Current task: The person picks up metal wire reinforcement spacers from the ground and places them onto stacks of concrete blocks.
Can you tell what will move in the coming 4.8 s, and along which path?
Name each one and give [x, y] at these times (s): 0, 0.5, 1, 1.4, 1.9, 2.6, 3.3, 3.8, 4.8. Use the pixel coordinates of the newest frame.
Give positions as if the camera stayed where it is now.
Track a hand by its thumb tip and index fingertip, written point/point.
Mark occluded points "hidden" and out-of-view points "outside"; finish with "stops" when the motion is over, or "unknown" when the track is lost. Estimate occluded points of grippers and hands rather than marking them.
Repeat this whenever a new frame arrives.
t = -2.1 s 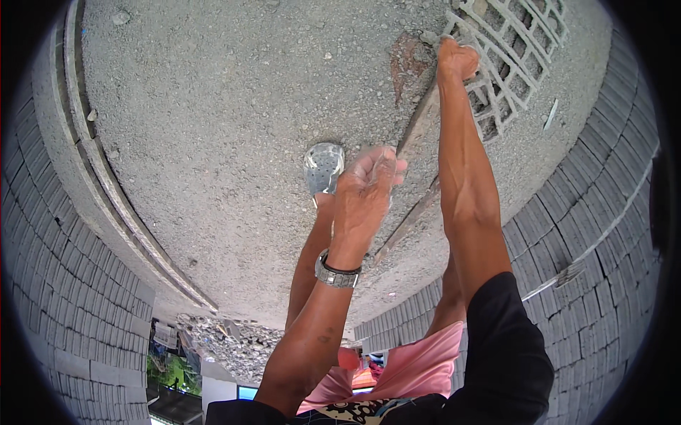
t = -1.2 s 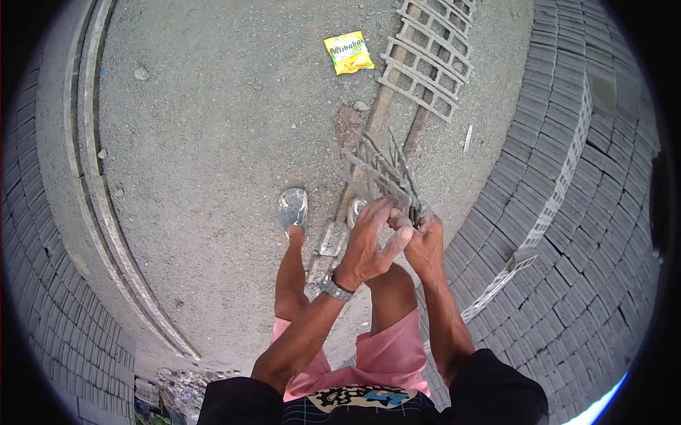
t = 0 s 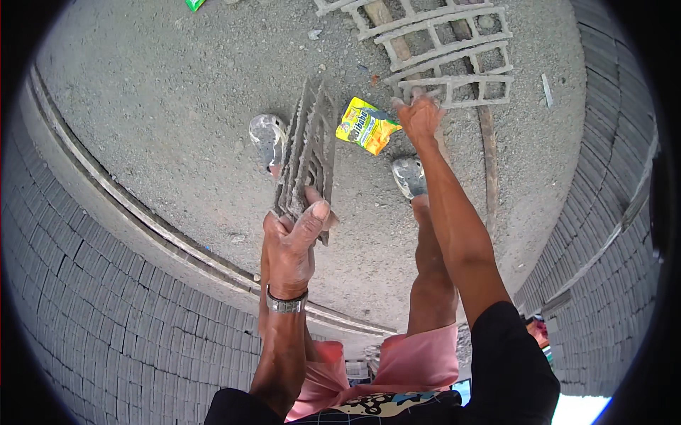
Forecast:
bunch of gray metal spacers: [306, 154] [262, 121] [265, 118] [290, 128] [295, 202] [279, 312] [110, 321] [492, 260] [454, 301]
bunch of gray metal spacers: [452, 90] [455, 57] [436, 24] [448, 23] [559, 203] [579, 306] [561, 320] [558, 301] [539, 349]
left hand: [320, 203]/[319, 196] [290, 173]/[287, 176] [294, 168]/[290, 171] [321, 182]/[312, 174] [242, 220]/[248, 240] [366, 265]/[357, 276] [96, 325]/[103, 332] [489, 279]/[478, 269] [451, 314]/[444, 303]
right hand: [400, 101]/[414, 90] [404, 55]/[425, 48] [375, 20]/[392, 25] [400, 33]/[427, 34] [578, 243]/[573, 236] [556, 281]/[557, 277] [564, 315]/[562, 309] [497, 299]/[498, 288] [477, 331]/[480, 323]

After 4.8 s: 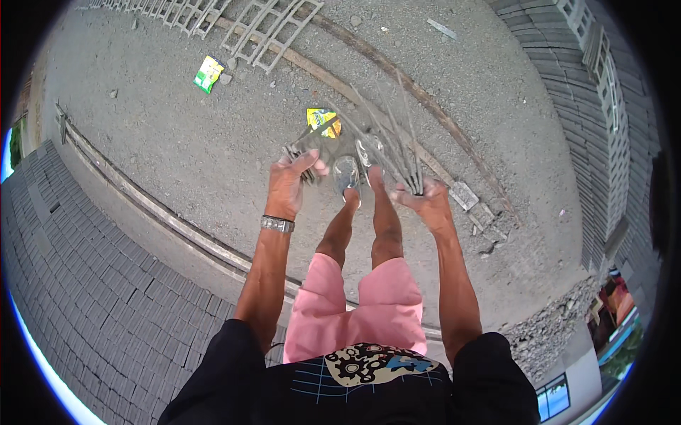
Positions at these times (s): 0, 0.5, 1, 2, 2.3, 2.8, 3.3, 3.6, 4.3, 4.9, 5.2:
bunch of gray metal spacers: [314, 147] [189, 231] [471, 183] [581, 218] [597, 195] [623, 148] [632, 117] [618, 79] [605, 60] stops
bunch of gray metal spacers: [396, 143] [570, 236] [502, 178] [583, 218] [600, 192] [625, 144] [630, 110] [614, 71] [601, 53] stops
left hand: [315, 153]/[315, 153] [206, 217]/[207, 224] [471, 196]/[467, 192] [602, 258]/[585, 246] [627, 245]/[609, 231] unknown
right hand: [397, 193]/[405, 190] [564, 226]/[565, 228] [477, 223]/[487, 227] [554, 220]/[540, 212] [579, 202]/[562, 198] [606, 162]/[589, 161] [625, 121]/[625, 124] [619, 66]/[619, 66] [602, 53]/[602, 47] [596, 90]/[594, 83] [538, 87]/[534, 77]

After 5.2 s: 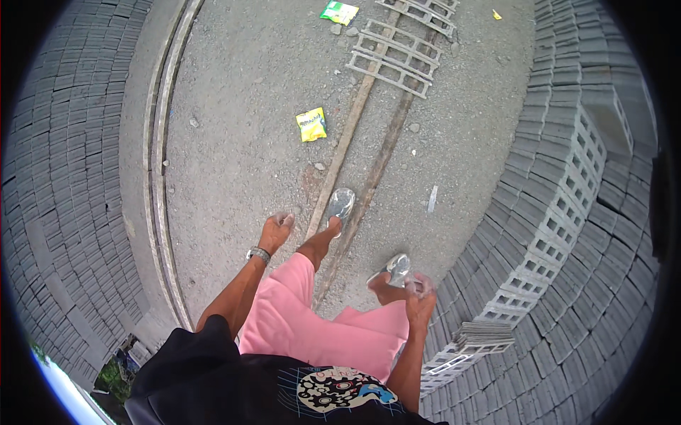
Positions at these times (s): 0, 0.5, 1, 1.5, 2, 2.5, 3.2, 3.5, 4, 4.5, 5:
bunch of gray metal spacers: [394, 58] [394, 58] [394, 58] [379, 66] [398, 50] [408, 27] outside outside outside outside outside
bunch of gray metal spacers: [428, 8] [428, 8] [428, 8] [428, 8] [428, 8] [428, 8] [428, 8] [428, 8] [428, 8] [413, 11] [416, 5]
left hand: [294, 216]/[294, 217] [325, 138]/[323, 142] [335, 46]/[334, 52] [330, 11]/[332, 24] outside/[333, 7] outside outside outside outside outside outside
right hand: [410, 284]/[417, 279] [415, 207]/[421, 207] [349, 78]/[352, 82] [347, 57]/[353, 63] [365, 35]/[371, 40] [382, 5]/[383, 11] outside outside outside outside/[382, 0] outside

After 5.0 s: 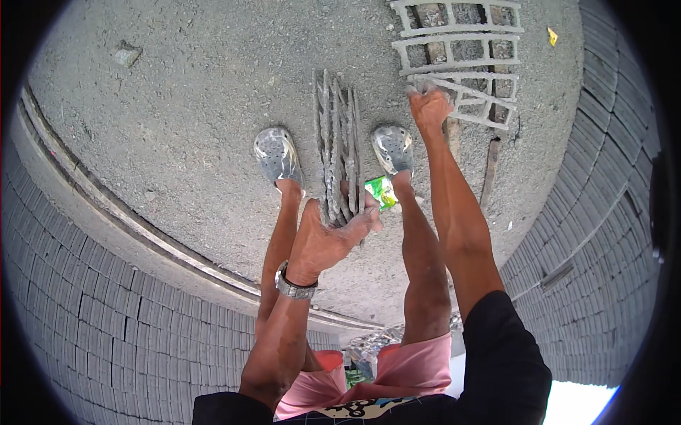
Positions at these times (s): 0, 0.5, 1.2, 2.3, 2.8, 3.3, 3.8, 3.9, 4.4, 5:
bunch of gray metal spacers: [338, 147] [216, 130] [330, 154] [230, 390] [288, 247] [506, 338] [224, 263] [133, 308] [528, 400] [114, 392]
bunch of gray metal spacers: [466, 98] [466, 71] [495, 55] [578, 273] [559, 253] [576, 249] [541, 271] [555, 285] [504, 301] [493, 367]
left hand: [373, 216]/[374, 202] [376, 208]/[375, 199] [378, 204]/[370, 194] [306, 273]/[300, 274] [200, 341]/[187, 305] [465, 249]/[451, 246] [158, 362]/[147, 321] [114, 358]/[110, 331] [488, 360]/[479, 338] [140, 381]/[140, 381]
right hand: [413, 89]/[426, 88] [399, 46]/[412, 42] [459, 72]/[473, 68] [556, 256]/[556, 257] [569, 284]/[566, 280] [537, 246]/[537, 251] [553, 294]/[548, 287] [557, 301]/[553, 294] [445, 332]/[455, 319] [495, 358]/[494, 351]

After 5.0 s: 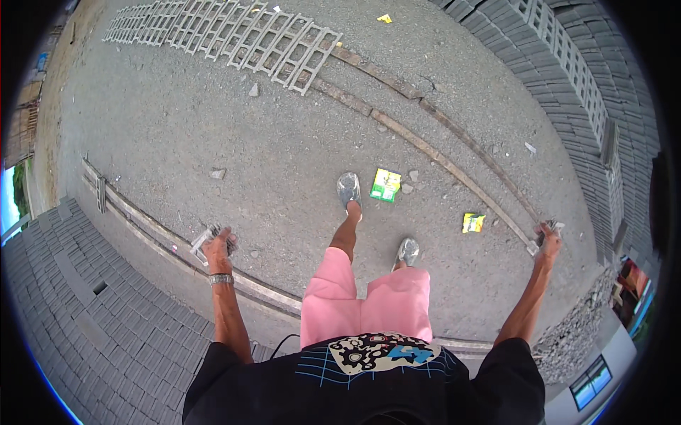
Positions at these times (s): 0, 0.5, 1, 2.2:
bunch of gray metal spacers: [211, 243] [423, 262] [485, 333] [574, 300]
bunch of gray metal spacers: [549, 233] [472, 268] [491, 347] [573, 306]
left hand: [228, 228]/[228, 232] [438, 272]/[434, 266] [489, 335]/[487, 330] [576, 310]/[573, 306]
right hand: [543, 224]/[543, 222] [458, 293]/[458, 289] [491, 347]/[487, 348] [569, 314]/[568, 307]

